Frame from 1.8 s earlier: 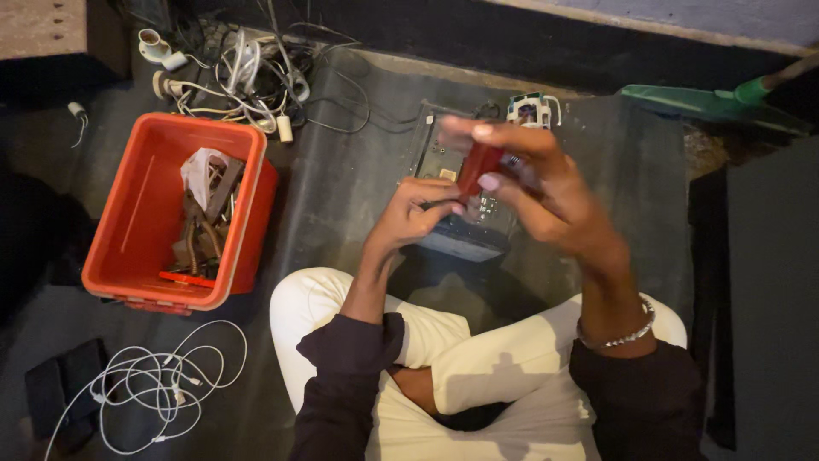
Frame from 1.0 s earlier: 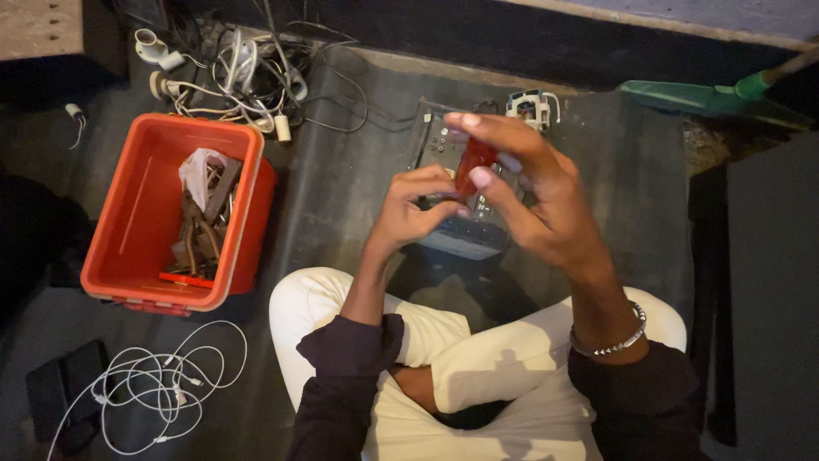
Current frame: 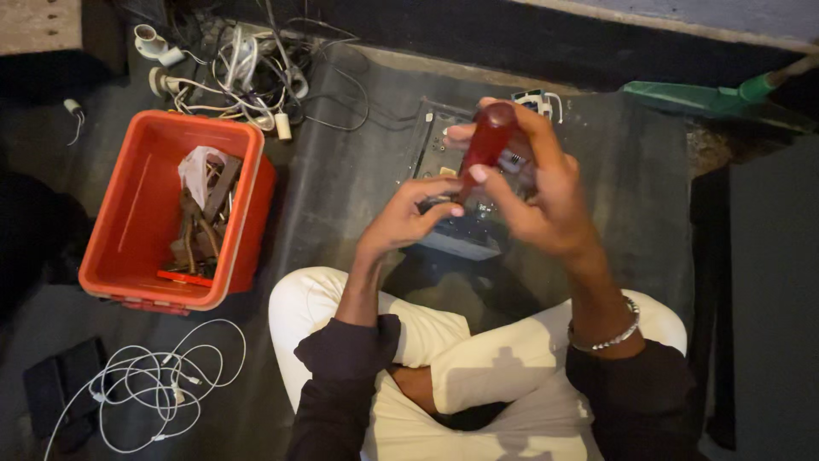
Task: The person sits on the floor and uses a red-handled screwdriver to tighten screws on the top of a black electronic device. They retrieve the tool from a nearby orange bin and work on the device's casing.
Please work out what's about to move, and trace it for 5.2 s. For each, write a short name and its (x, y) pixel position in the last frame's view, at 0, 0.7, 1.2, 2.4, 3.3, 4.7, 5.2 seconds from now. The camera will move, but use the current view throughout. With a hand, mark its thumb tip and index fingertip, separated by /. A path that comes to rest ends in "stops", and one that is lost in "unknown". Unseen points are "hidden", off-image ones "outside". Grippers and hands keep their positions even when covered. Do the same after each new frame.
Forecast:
red-handled screwdriver: (482, 154) (497, 145) (478, 140) (560, 116) (543, 119) (553, 113) (528, 115)
left hand: (463, 211)/(469, 184) (463, 198)/(465, 174) (471, 210)/(458, 174) (440, 188)/(436, 183) (384, 185)/(380, 179) (452, 180)/(454, 165) (443, 175)/(461, 151)
right hand: (472, 172)/(487, 105) (468, 169)/(483, 111) (457, 183)/(466, 132) (501, 145)/(550, 78) (514, 141)/(545, 90) (518, 125)/(548, 90) (494, 136)/(530, 66)

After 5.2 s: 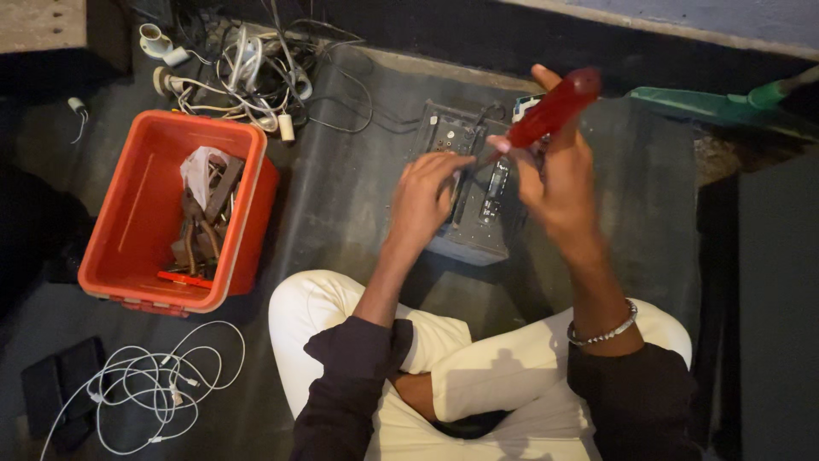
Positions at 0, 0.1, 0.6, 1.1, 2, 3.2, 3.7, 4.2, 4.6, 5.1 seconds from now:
red-handled screwdriver: (537, 123) (526, 123) (513, 110) (504, 100) (513, 121) (504, 88) (513, 95) (518, 91) (513, 87) (534, 107)
left hand: (451, 181)/(469, 157) (461, 176)/(478, 151) (470, 166)/(481, 143) (473, 168)/(477, 145) (479, 171)/(474, 157) (476, 168)/(476, 154) (481, 170)/(473, 156) (475, 171)/(474, 153) (477, 169)/(471, 153) (482, 174)/(472, 158)
right hand: (503, 143)/(541, 76) (498, 147)/(533, 74) (481, 145)/(527, 72) (469, 126)/(524, 54) (467, 134)/(544, 55) (502, 118)/(512, 75) (483, 129)/(513, 78) (494, 132)/(513, 60) (485, 145)/(506, 71) (472, 144)/(497, 93)

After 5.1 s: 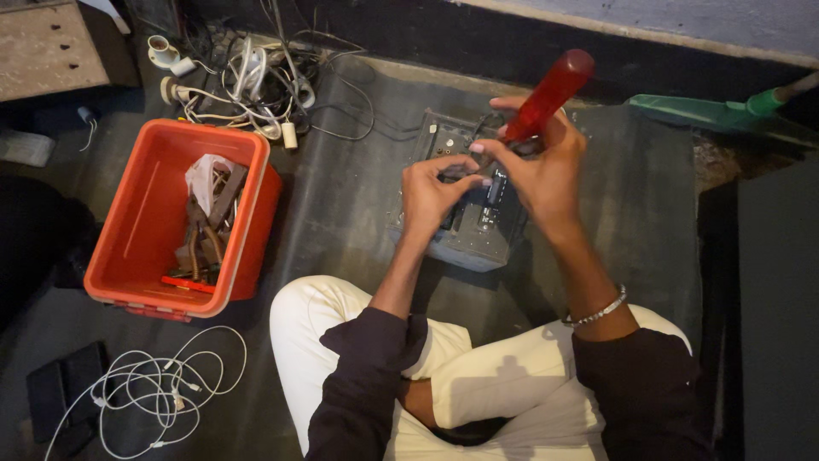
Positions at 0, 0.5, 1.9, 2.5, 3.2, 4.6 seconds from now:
red-handled screwdriver: (534, 113) (530, 112) (511, 96) (529, 96) (519, 96) (535, 99)
left hand: (483, 178)/(473, 162) (474, 174)/(479, 156) (480, 177)/(472, 162) (474, 187)/(472, 162) (473, 186)/(474, 163) (386, 160)/(380, 153)
right hand: (473, 148)/(498, 99) (481, 147)/(508, 78) (476, 148)/(486, 125) (495, 143)/(504, 97) (478, 147)/(498, 121) (497, 135)/(510, 114)

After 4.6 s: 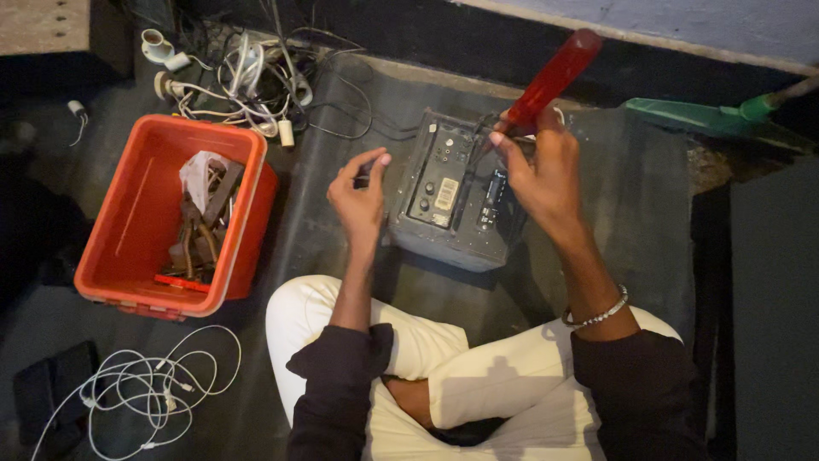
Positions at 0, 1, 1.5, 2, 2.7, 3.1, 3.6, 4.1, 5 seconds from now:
red-handled screwdriver: (535, 100) (544, 95) (543, 89) (539, 86) (522, 122) (474, 126) (474, 128) (458, 135) (432, 145)
left hand: (384, 160)/(378, 152) (402, 168)/(398, 158) (422, 176)/(421, 167) (429, 177)/(426, 167) (393, 171)/(396, 155) (397, 170)/(395, 153) (407, 174)/(405, 156) (411, 177)/(409, 158) (415, 205)/(424, 188)
right hand: (496, 136)/(510, 115) (501, 136)/(515, 113) (498, 140)/(511, 118) (500, 141)/(513, 114) (470, 152)/(471, 136) (437, 173)/(444, 151) (438, 175)/(445, 152) (432, 182)/(438, 152) (417, 184)/(442, 122)

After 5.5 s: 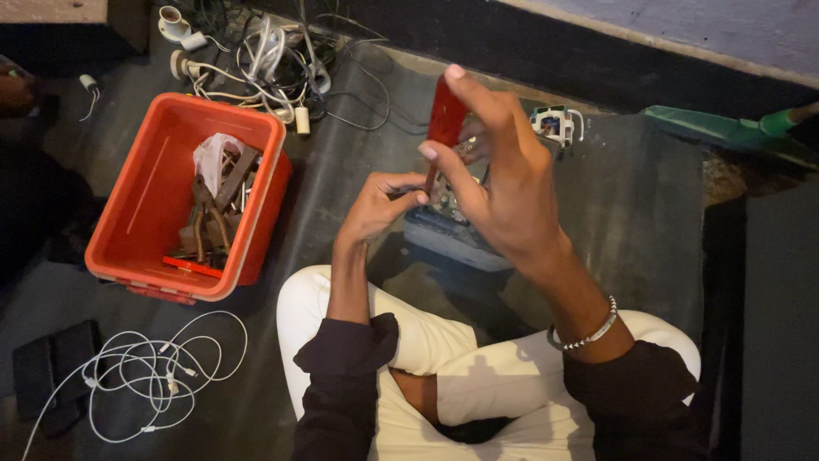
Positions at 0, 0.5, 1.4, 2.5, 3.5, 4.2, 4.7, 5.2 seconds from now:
red-handled screwdriver: (444, 128) (443, 130) (435, 138) (431, 132) (447, 145) (440, 151) (444, 146) (443, 142)
right hand: (425, 154)/(461, 82) (418, 144)/(458, 89) (428, 147)/(446, 90) (422, 161)/(452, 80) (420, 192)/(427, 160) (429, 194)/(425, 166) (436, 191)/(423, 161) (439, 191)/(424, 161)

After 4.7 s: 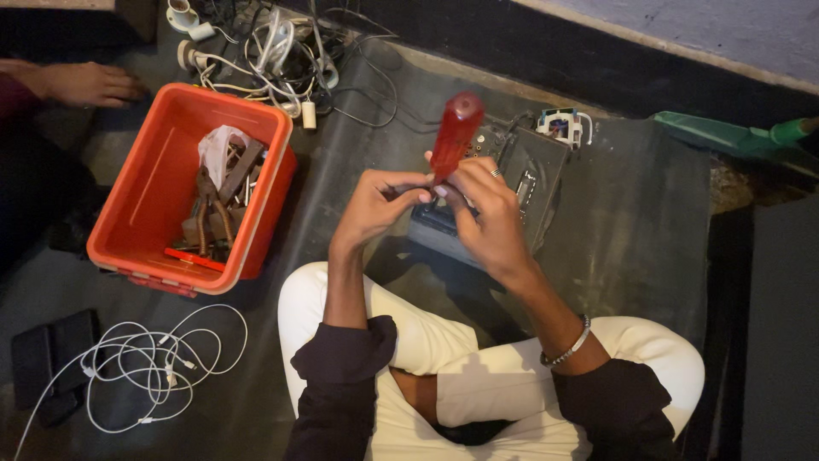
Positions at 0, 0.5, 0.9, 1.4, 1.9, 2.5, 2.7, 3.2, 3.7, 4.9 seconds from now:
red-handled screwdriver: (452, 146) (451, 141) (459, 141) (463, 146) (465, 139) (461, 135) (459, 138) (464, 129) (436, 129) (494, 124)
left hand: (429, 196)/(434, 177) (429, 194)/(437, 177) (435, 195)/(438, 183) (430, 201)/(434, 181) (429, 207)/(437, 185) (431, 199)/(432, 187) (431, 198)/(432, 186) (428, 204)/(435, 184) (428, 198)/(423, 187) (425, 214)/(423, 198)
right hand: (442, 192)/(430, 160) (446, 191)/(432, 161) (437, 193)/(434, 163) (440, 190)/(435, 163) (454, 187)/(441, 145) (430, 196)/(435, 154) (429, 197)/(432, 155) (447, 191)/(435, 152) (426, 199)/(433, 169) (451, 185)/(450, 151)

